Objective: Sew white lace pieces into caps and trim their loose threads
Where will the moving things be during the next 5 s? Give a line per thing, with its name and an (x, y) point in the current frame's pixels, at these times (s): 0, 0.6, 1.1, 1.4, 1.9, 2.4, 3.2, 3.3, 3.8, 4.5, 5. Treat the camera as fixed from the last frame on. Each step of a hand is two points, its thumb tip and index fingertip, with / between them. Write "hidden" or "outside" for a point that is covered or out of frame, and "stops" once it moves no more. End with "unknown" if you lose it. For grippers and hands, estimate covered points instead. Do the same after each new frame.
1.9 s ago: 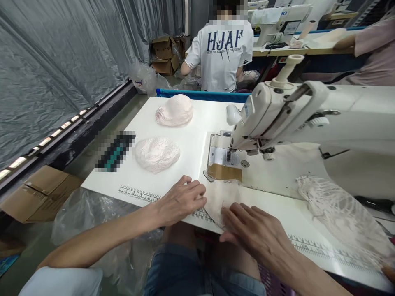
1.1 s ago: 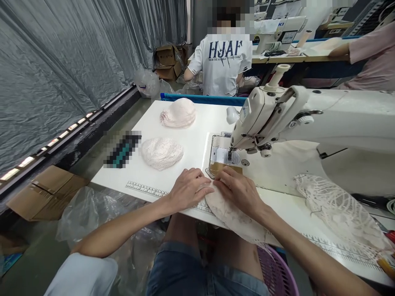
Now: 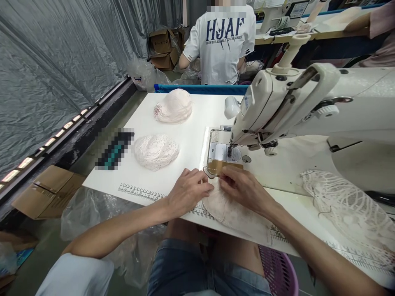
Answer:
white lace piece with mesh lining: (233, 210) (238, 179) (240, 161) (245, 154) (246, 156) (245, 158) (245, 154) (245, 153) (247, 154) (247, 149) (274, 226)
left hand: (209, 190)/(211, 191) (225, 169)/(225, 168) (228, 151)/(223, 152) (225, 160)/(233, 163) (225, 158)/(227, 165) (224, 159)/(225, 165) (224, 158)/(234, 158) (223, 157)/(234, 157) (224, 158)/(231, 158) (216, 153)/(228, 152) (247, 228)/(247, 200)
right hand: (223, 178)/(228, 185) (239, 177)/(241, 168) (245, 157)/(245, 159) (237, 177)/(235, 165) (239, 171)/(235, 169) (236, 175)/(231, 172) (233, 173)/(237, 161) (233, 173)/(236, 159) (234, 178)/(235, 166) (238, 161)/(240, 156) (300, 213)/(296, 224)

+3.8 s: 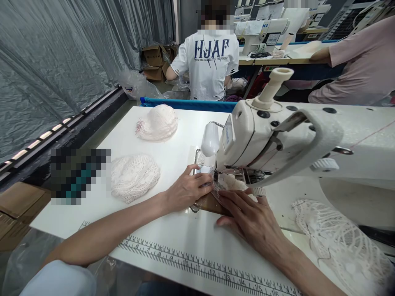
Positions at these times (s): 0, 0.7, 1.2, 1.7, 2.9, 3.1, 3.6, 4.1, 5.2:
white lace piece with mesh lining: (232, 183) (232, 177) outside outside outside outside outside outside outside
left hand: (208, 187)/(216, 187) (199, 180)/(212, 178) outside/(232, 254) outside outside outside outside outside outside
right hand: (218, 217)/(219, 197) (223, 191)/(225, 182) (297, 293)/outside outside outside outside outside outside outside

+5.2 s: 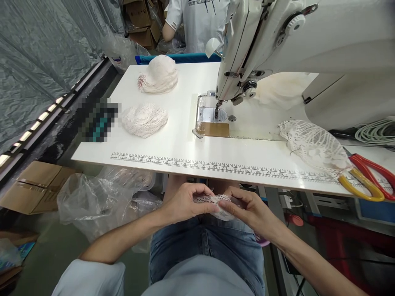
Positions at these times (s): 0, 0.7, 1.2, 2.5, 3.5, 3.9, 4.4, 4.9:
white lace piece with mesh lining: (217, 204) (184, 147) (197, 138) (206, 127) (198, 105) stops
left hand: (221, 208)/(216, 203) (212, 128)/(203, 133) (222, 121)/(213, 126) (217, 118)/(213, 119) (214, 117)/(217, 120) (216, 119)/(217, 122) stops
right hand: (220, 201)/(229, 211) (209, 145)/(219, 152) (227, 132)/(218, 131) (228, 128)/(215, 125) stops

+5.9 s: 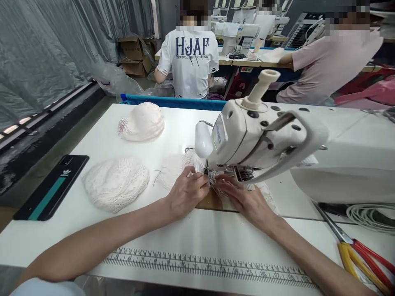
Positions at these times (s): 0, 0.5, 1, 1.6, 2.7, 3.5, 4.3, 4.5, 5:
white lace piece with mesh lining: (182, 166) (184, 165) (184, 166) (189, 172) (185, 168) (185, 167) stops
left hand: (207, 185)/(207, 190) (207, 185)/(208, 188) (207, 186)/(209, 190) (196, 202)/(196, 197) (202, 189)/(206, 189) (204, 188)/(211, 189) (207, 192)/(211, 187) stops
right hand: (224, 188)/(216, 187) (220, 190)/(214, 183) (222, 191)/(215, 183) (216, 197)/(210, 185) (218, 200)/(208, 190) (225, 196)/(214, 189) (221, 190)/(212, 185) stops

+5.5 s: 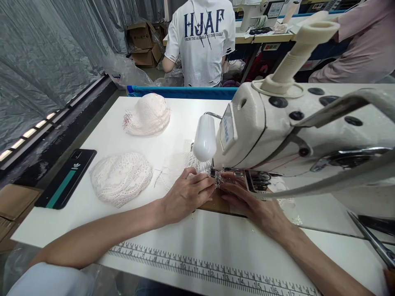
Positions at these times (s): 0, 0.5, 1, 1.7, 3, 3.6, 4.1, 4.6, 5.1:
right hand: (228, 193)/(222, 187) (227, 193)/(221, 186) (226, 193)/(221, 186) (224, 202)/(215, 191) (233, 194)/(225, 191) stops

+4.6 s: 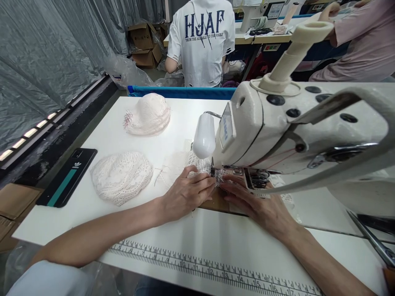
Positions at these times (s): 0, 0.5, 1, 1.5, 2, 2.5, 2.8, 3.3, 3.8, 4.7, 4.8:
white lace piece with mesh lining: (189, 161) (189, 161) (190, 160) (190, 161) (190, 162) (190, 172) (190, 163) (190, 164) (189, 163) (195, 184) (195, 186)
white patterned lace piece: (268, 189) (268, 189) (267, 189) (269, 191) (265, 192) (264, 192) (268, 195) (268, 195) (269, 194) (283, 194) (283, 195)
left hand: (213, 194)/(218, 188) (214, 195)/(218, 187) (213, 195)/(216, 188) (214, 195)/(214, 186) (211, 197)/(209, 189) (193, 198)/(188, 205) (212, 186)/(211, 188) (210, 186)/(216, 184) (209, 186)/(215, 185) unknown

